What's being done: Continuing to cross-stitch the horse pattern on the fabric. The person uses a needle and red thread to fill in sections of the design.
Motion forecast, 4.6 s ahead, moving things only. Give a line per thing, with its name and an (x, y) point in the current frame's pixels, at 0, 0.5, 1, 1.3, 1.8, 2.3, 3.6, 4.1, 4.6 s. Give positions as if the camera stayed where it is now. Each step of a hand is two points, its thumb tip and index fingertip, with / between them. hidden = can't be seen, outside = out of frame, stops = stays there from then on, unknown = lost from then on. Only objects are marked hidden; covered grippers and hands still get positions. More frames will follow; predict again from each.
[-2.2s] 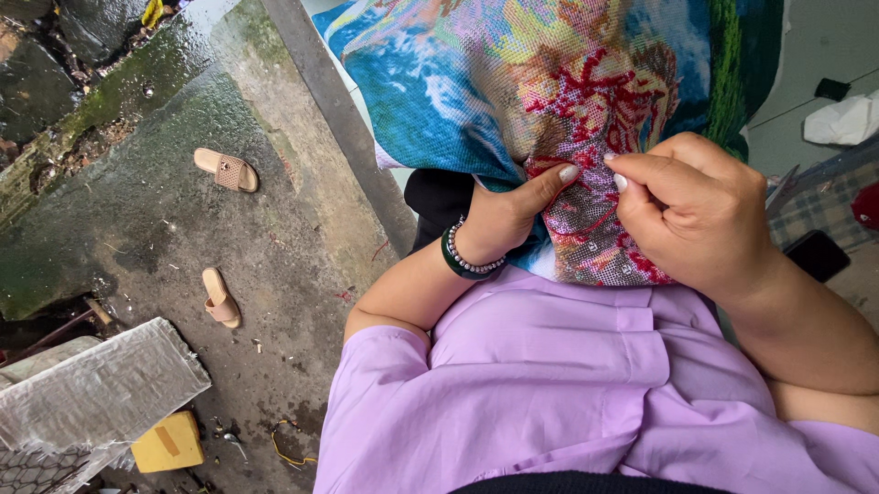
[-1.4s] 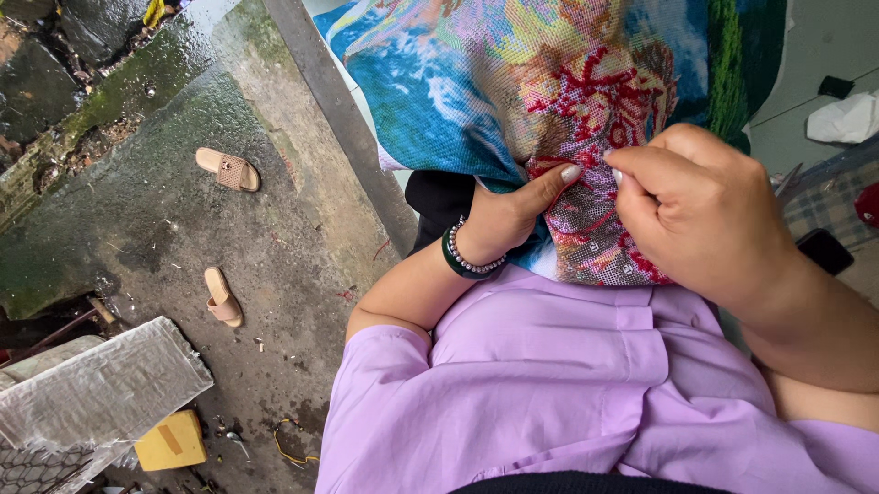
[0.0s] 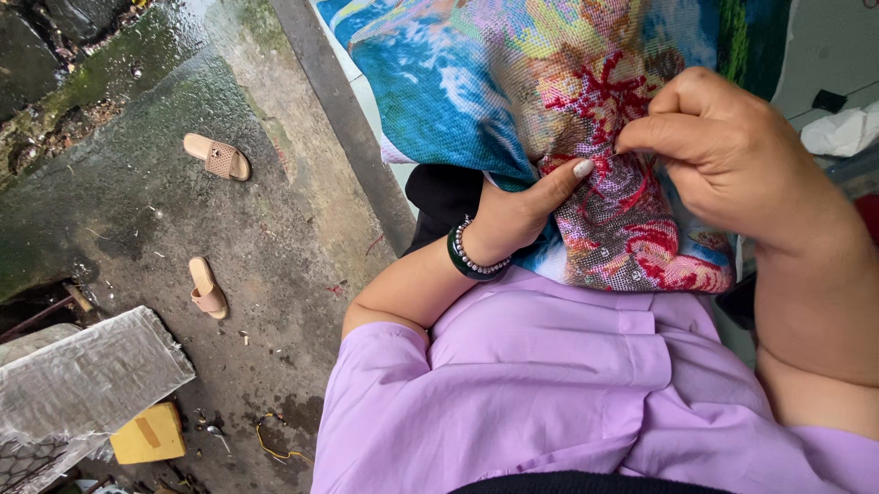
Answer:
left hand: (590, 165)/(569, 115) (591, 165)/(575, 121) (590, 164)/(577, 122) (589, 165)/(574, 119) (585, 166)/(569, 117) (589, 169)/(573, 122) (588, 165)/(574, 128) (588, 168)/(574, 132) (588, 170)/(578, 141)
right hand: (668, 140)/(620, 138) (653, 125)/(616, 135) (664, 121)/(613, 136) (655, 125)/(615, 141) (650, 132)/(613, 145) (614, 152)/(612, 139) (705, 298)/(767, 335) (647, 180)/(619, 160) (651, 181)/(619, 159)

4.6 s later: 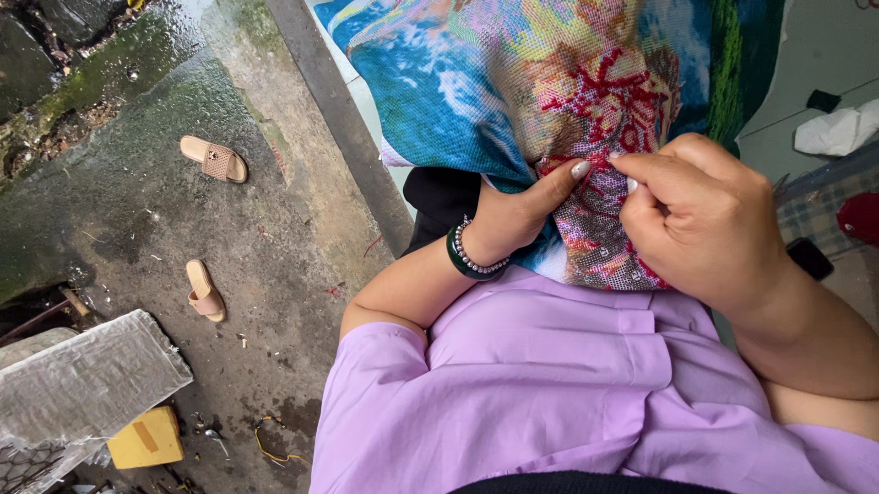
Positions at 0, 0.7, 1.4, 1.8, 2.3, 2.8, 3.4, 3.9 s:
needle with red thread: (606, 162) (609, 158) (606, 159) (582, 166) (806, 254) (650, 162) (605, 160) (605, 159)
left hand: (586, 168)/(576, 140) (586, 164)/(566, 121) (584, 166)/(563, 124) (584, 174)/(571, 145) (579, 169)/(570, 137) stops
right hand: (650, 179)/(617, 157) (647, 146)/(618, 145) (635, 141)/(612, 148) (622, 174)/(591, 157) outside/(865, 366) (683, 169)/(669, 161) (646, 173)/(617, 156) (645, 171)/(617, 155)

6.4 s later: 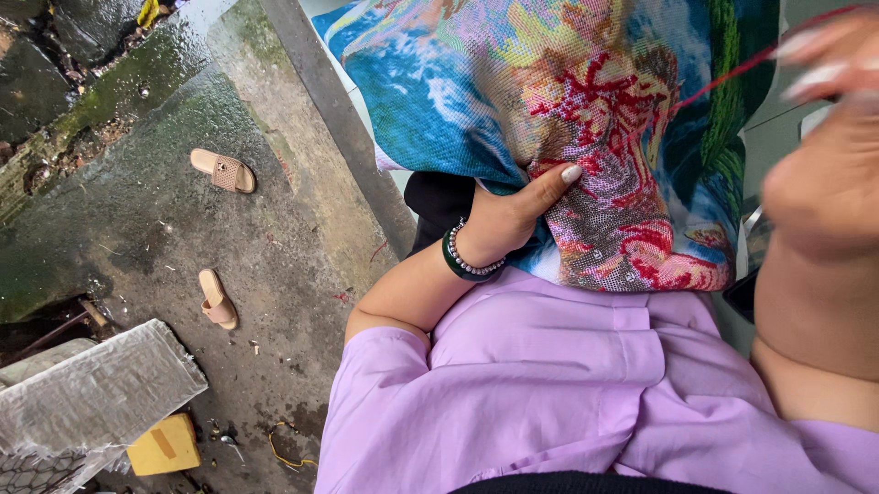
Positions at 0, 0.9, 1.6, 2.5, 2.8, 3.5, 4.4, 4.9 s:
needle with red thread: (769, 55) (602, 161) (596, 159) (596, 160) (592, 164) (593, 165) (612, 272) (664, 356)
right hand: (875, 101)/(794, 97) (644, 166)/(612, 155) (626, 146)/(604, 146) (617, 136)/(597, 147) (609, 140)/(593, 150) (605, 149)/(596, 151) (627, 368)/(619, 358) (712, 474)/(734, 468)

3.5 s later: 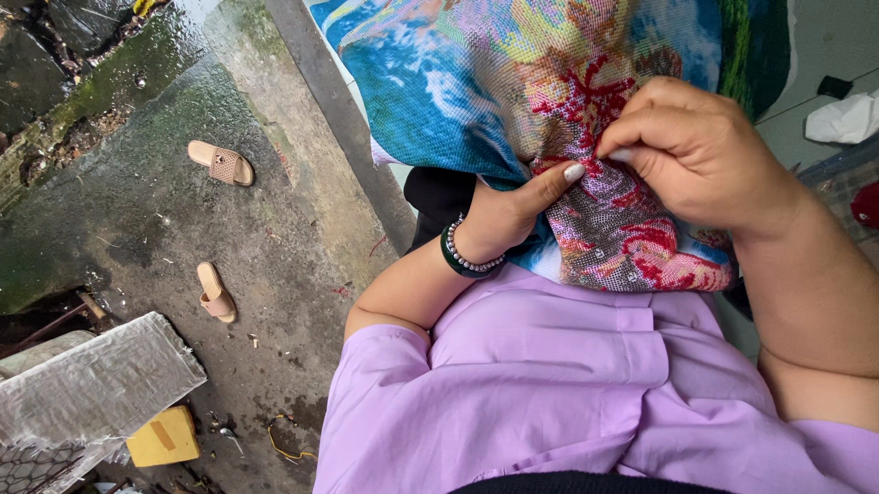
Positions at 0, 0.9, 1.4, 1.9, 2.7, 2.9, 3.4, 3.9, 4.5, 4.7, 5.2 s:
needle with red thread: (596, 161) (614, 272) (665, 356) (611, 160) (601, 162) (600, 162) (599, 152) stops
left hand: (580, 169)/(567, 138) (578, 165)/(569, 128) (582, 161)/(569, 116) (577, 164)/(561, 119) (582, 167)/(565, 126) (580, 166)/(564, 125) (587, 175)/(567, 124) (590, 170)/(575, 120) (589, 172)/(576, 127) (589, 174)/(579, 138) (589, 173)/(577, 128)
right hand: (609, 144)/(599, 146) (628, 369)/(619, 358) (711, 476)/(734, 469) (645, 171)/(622, 158) (641, 184)/(615, 159) (642, 181)/(612, 158) (660, 159)/(647, 153) (638, 147)/(624, 150) (645, 124)/(621, 141) (637, 121)/(594, 150) (643, 125)/(610, 147)

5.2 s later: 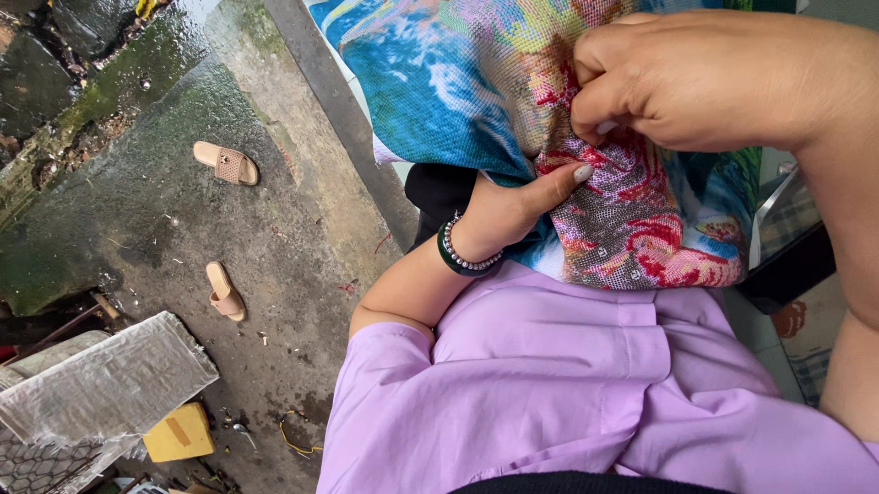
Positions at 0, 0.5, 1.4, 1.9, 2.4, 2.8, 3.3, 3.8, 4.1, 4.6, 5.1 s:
right hand: (645, 117)/(611, 141) (615, 127)/(595, 147) (629, 122)/(607, 141) (628, 121)/(613, 143) (631, 121)/(613, 139) (621, 127)/(606, 135) (627, 128)/(611, 143) (626, 122)/(616, 141) (624, 120)/(614, 141) (618, 122)/(609, 145) (616, 120)/(605, 145)

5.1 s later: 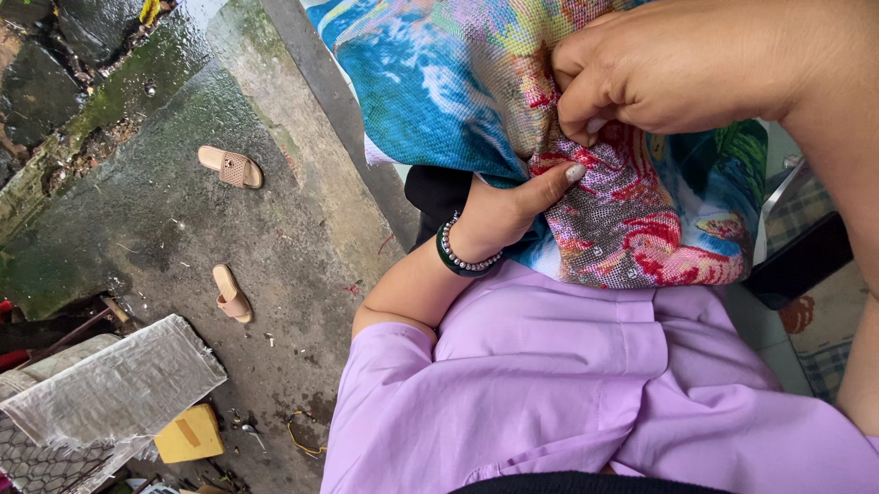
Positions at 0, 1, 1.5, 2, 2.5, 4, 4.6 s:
colorful cross-stitch fabric: (551, 110) (560, 108) (567, 102) (564, 100) (564, 102) (560, 106) (559, 109)
needle with red thread: (588, 148) (592, 180) (592, 141) (672, 332) (666, 267) (598, 159) (602, 160)
left hand: (580, 167)/(569, 120) (574, 168)/(552, 105) (567, 157)/(565, 100) (573, 154)/(552, 102) (574, 158)/(554, 117) (576, 162)/(563, 133) (577, 159)/(563, 122)
right hand: (612, 116)/(602, 142) (613, 182)/(595, 165) (584, 199)/(592, 193) (716, 431)/(727, 426) (696, 281)/(695, 270) (644, 174)/(607, 161) (634, 145)/(608, 146)

